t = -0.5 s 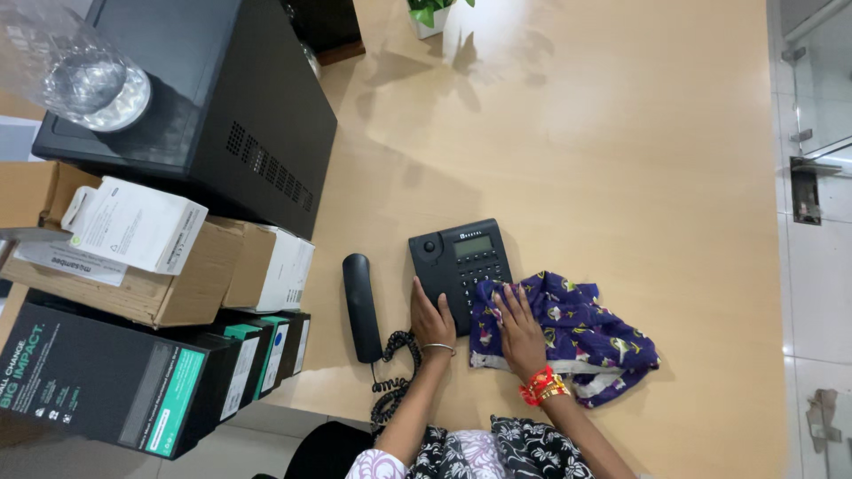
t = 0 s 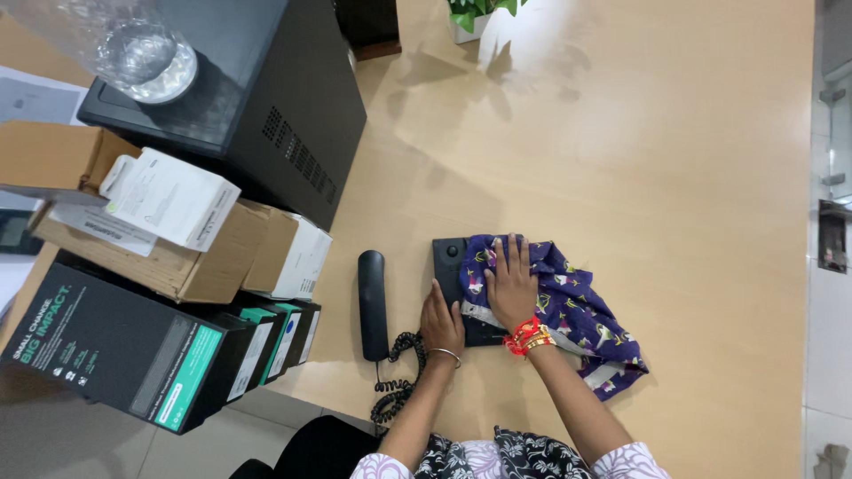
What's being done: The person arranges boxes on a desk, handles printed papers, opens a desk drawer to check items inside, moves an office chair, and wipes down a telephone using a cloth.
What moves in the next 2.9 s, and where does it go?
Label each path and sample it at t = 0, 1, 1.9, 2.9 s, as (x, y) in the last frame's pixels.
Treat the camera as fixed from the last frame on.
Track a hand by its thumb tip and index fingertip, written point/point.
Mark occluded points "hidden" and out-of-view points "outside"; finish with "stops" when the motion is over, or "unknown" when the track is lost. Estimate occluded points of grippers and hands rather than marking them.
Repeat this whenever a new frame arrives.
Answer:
purple patterned cloth: (549, 309) (526, 283) (521, 313) (625, 373)
left hand: (456, 303)/(432, 280) (451, 314)/(431, 280) (471, 353)/(429, 314) (475, 346)/(468, 310)
right hand: (492, 267)/(500, 243) (455, 280)/(447, 256) (445, 294)/(445, 270) (571, 344)/(570, 335)

